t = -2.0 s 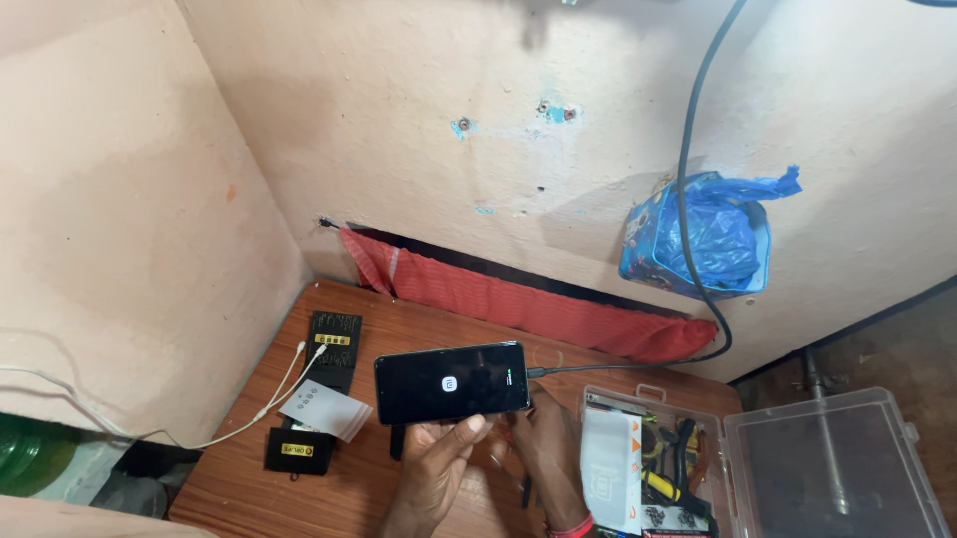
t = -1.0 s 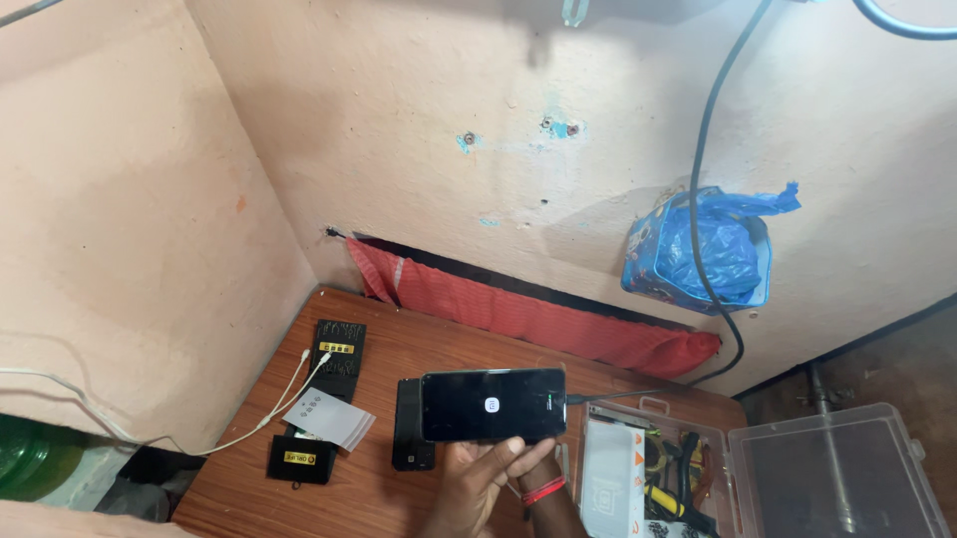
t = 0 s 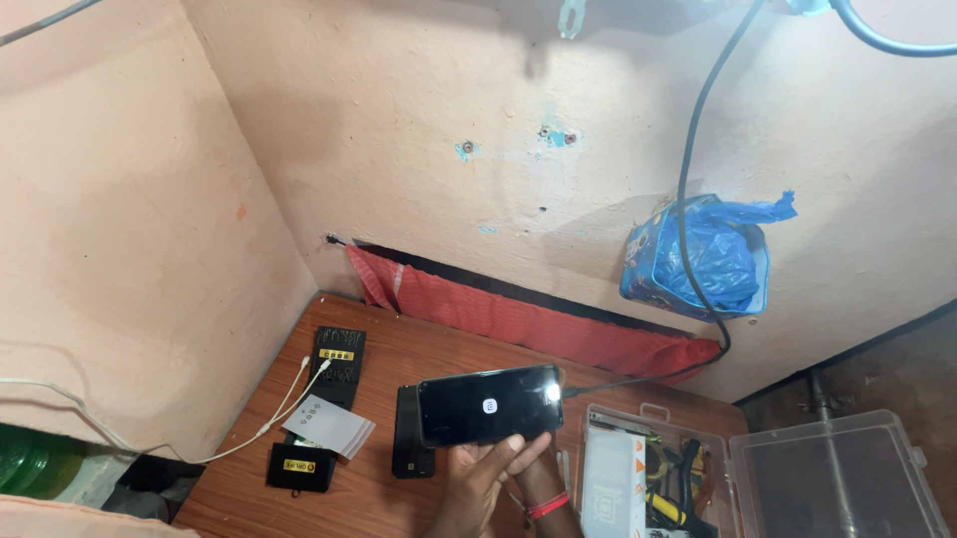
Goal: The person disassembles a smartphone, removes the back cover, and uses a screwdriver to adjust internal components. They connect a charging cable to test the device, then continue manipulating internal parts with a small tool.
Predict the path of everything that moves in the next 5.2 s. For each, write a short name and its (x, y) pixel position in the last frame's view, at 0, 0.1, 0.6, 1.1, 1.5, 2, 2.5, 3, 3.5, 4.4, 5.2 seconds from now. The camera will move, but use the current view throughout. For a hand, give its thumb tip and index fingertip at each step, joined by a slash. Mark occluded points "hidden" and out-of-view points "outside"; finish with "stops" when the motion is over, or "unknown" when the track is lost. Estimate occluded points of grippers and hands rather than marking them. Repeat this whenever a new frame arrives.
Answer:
black smartphone: (490, 405) (480, 399) (455, 390) (469, 407) (462, 405) (444, 393) (437, 394) (430, 398) (430, 400) (433, 405) (441, 404)
black charging cable: (683, 239) (683, 239) (683, 239) (683, 239) (683, 239) (683, 239) (683, 239) (683, 239) (683, 239) (656, 237) (683, 229)
left hand: (517, 438)/(509, 401) (511, 429)/(503, 398) (483, 422)/(480, 390) (501, 440)/(497, 399) (490, 440)/(484, 396) (471, 430)/(466, 395) (465, 432)/(459, 396) (458, 437)/(449, 401) (458, 438)/(453, 407) (458, 444)/(449, 415) (461, 446)/(458, 423)
right hand: (501, 407)/(489, 417) (498, 420)/(500, 427) (524, 405)/(519, 399) (522, 404)/(523, 411) (524, 405)/(518, 408) (555, 417)/(545, 410) (543, 414)/(552, 404) (547, 411)/(550, 396) (543, 410)/(544, 398) (514, 410)/(511, 383) (524, 419)/(519, 390)

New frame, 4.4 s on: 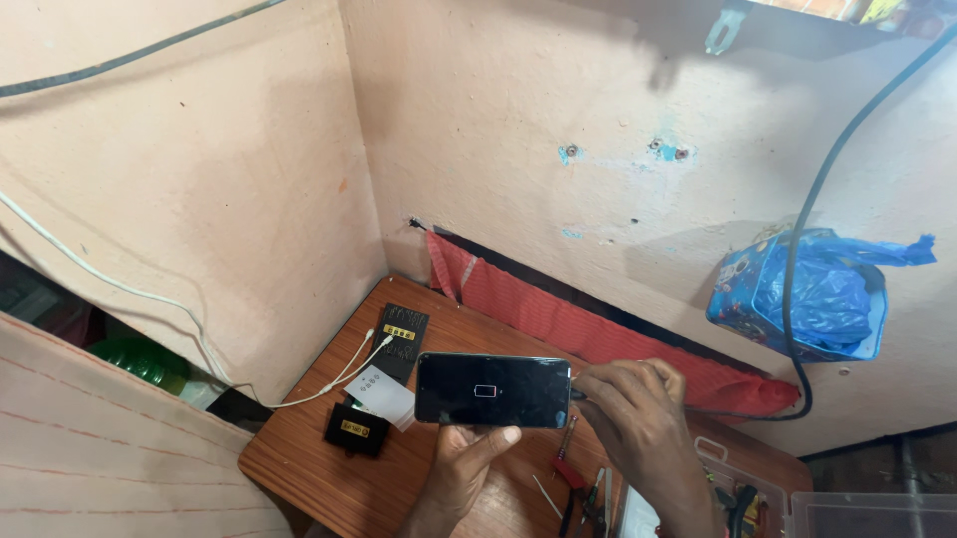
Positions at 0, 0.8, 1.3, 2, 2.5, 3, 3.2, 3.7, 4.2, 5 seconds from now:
black smartphone: (492, 390) (499, 391) (501, 393) (499, 388) (504, 405) (513, 419) (519, 427) (519, 442) (495, 455) (485, 471)
black charging cable: (792, 254) (803, 255) (808, 254) (815, 252) (716, 275) stops
left hand: (511, 432)/(505, 403) (514, 435)/(512, 412) (514, 438)/(511, 404) (513, 431)/(508, 400) (509, 445)/(508, 405) (516, 454)/(527, 434) (503, 452)/(507, 431) (467, 448)/(459, 422) (464, 445)/(460, 434) (470, 457)/(459, 425)
right hand: (576, 409)/(579, 381) (584, 420)/(585, 390) (586, 421)/(587, 396) (604, 414)/(603, 386) (595, 418)/(594, 393) (554, 443)/(552, 434) (554, 452)/(555, 445) (537, 473)/(541, 467) (502, 503)/(510, 482) (475, 531)/(496, 491)

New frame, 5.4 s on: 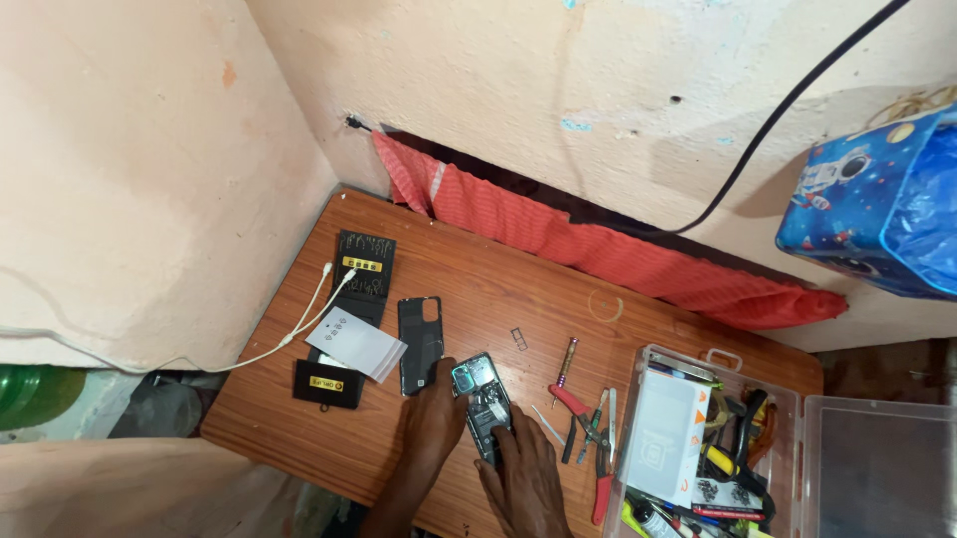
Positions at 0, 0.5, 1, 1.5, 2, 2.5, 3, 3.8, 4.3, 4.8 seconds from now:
small precision screwdriver: (567, 362) (553, 359) (540, 355) (533, 365) (543, 360) (542, 357) (525, 362) (508, 377) (516, 374) (546, 355)
left hand: (468, 396)/(451, 362) (479, 385)/(471, 365) (490, 379)/(488, 369) (477, 371)/(472, 363) (470, 373)/(467, 367) (467, 371)/(466, 367) (472, 377)/(469, 369) (490, 391)/(485, 378) (491, 393)/(483, 376) (489, 381)/(483, 377)
right hand: (479, 466)/(498, 425) (580, 348)/(582, 346) (537, 363)/(537, 354) (536, 367)/(526, 364) (541, 361)/(532, 357) (536, 357)/(530, 353) (520, 370)/(518, 370) (499, 381)/(501, 371) (504, 378)/(501, 373) (536, 352)/(541, 318)

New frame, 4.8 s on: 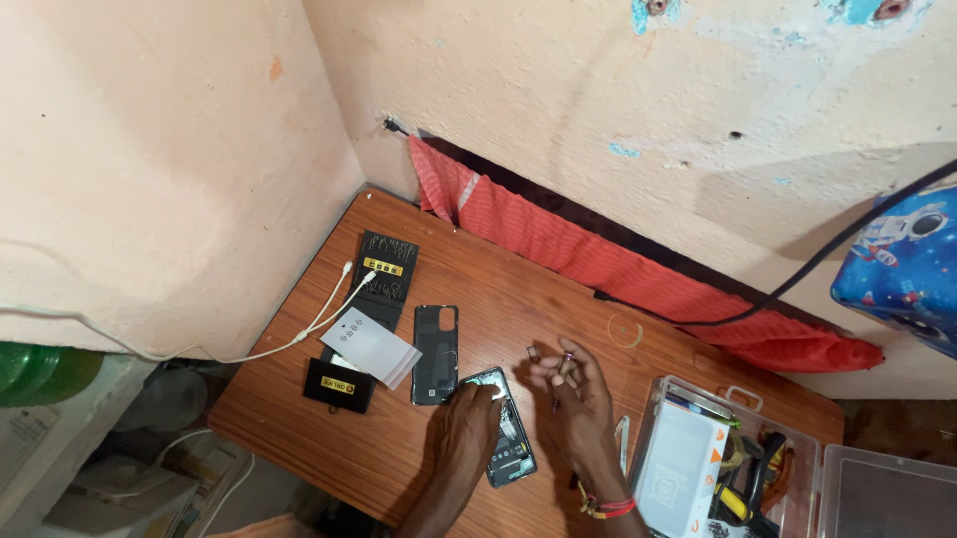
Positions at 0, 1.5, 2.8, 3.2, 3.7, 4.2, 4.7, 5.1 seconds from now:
small precision screwdriver: (561, 380) (542, 374) (511, 396) (511, 400) (512, 397) (513, 398) (553, 353) (501, 353)
left hand: (500, 401)/(494, 396) (503, 391)/(497, 388) (499, 396)/(493, 389) (499, 395)/(494, 390) (498, 397)/(496, 392) (498, 398)/(492, 391) (485, 397)/(481, 389) (466, 387)/(460, 383)
right hand: (553, 376)/(560, 342) (534, 371)/(550, 358) (513, 406)/(517, 386) (511, 409)/(514, 391) (510, 403)/(521, 387) (511, 399)/(519, 388) (543, 357)/(539, 348) (502, 355)/(503, 352)

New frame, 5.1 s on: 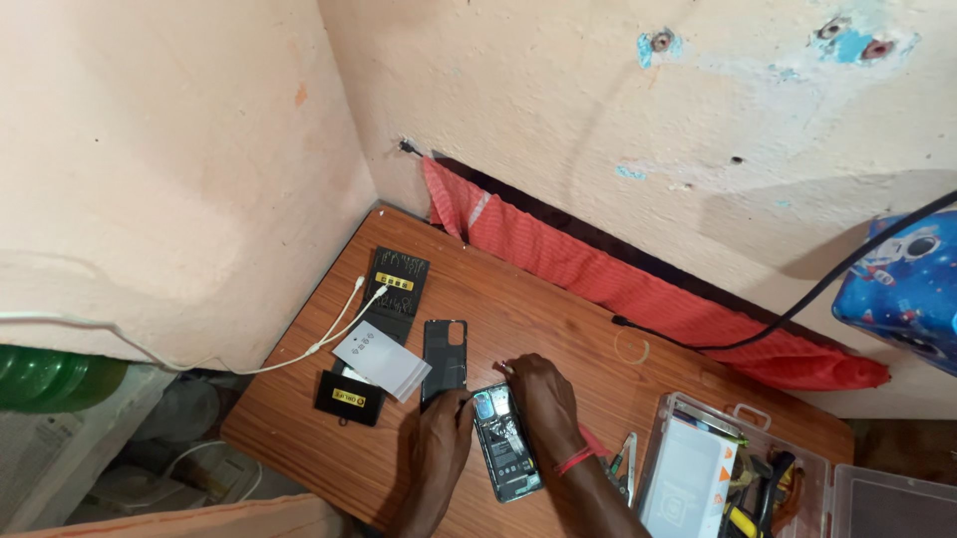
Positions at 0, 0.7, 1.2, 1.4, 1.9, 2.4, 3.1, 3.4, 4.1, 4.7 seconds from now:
small precision screwdriver: (507, 369) (560, 470) (553, 504) (572, 507) (555, 504) (549, 500) (560, 514) (551, 523) (600, 516) (596, 506)
left hand: (472, 402)/(467, 398) (504, 465)/(502, 456) (517, 516)/(522, 494) (511, 518)/(521, 494) (506, 514)/(524, 488) (510, 515)/(524, 490) (508, 514)/(524, 490) (507, 515)/(523, 489) (511, 515)/(523, 490) (526, 508)/(527, 490)
right hand: (508, 371)/(509, 368) (547, 465)/(537, 478) (543, 496)/(547, 494) (555, 489)/(549, 497) (545, 498)/(550, 495) (541, 501)/(549, 494) (549, 506)/(545, 497) (543, 509)/(543, 498) (589, 511)/(591, 488) (583, 500)/(613, 496)

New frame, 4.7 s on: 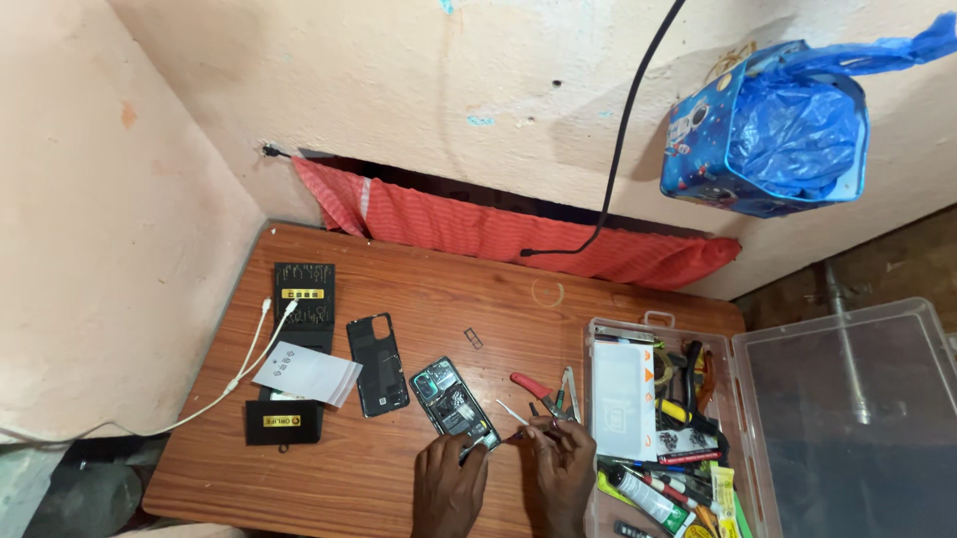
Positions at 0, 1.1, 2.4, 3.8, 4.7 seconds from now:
small precision screwdriver: (547, 435) (527, 433) (523, 440) stops
right hand: (535, 434)/(559, 421) (520, 438)/(525, 429) (515, 444)/(529, 431) (518, 442)/(525, 436) (514, 443)/(534, 427)

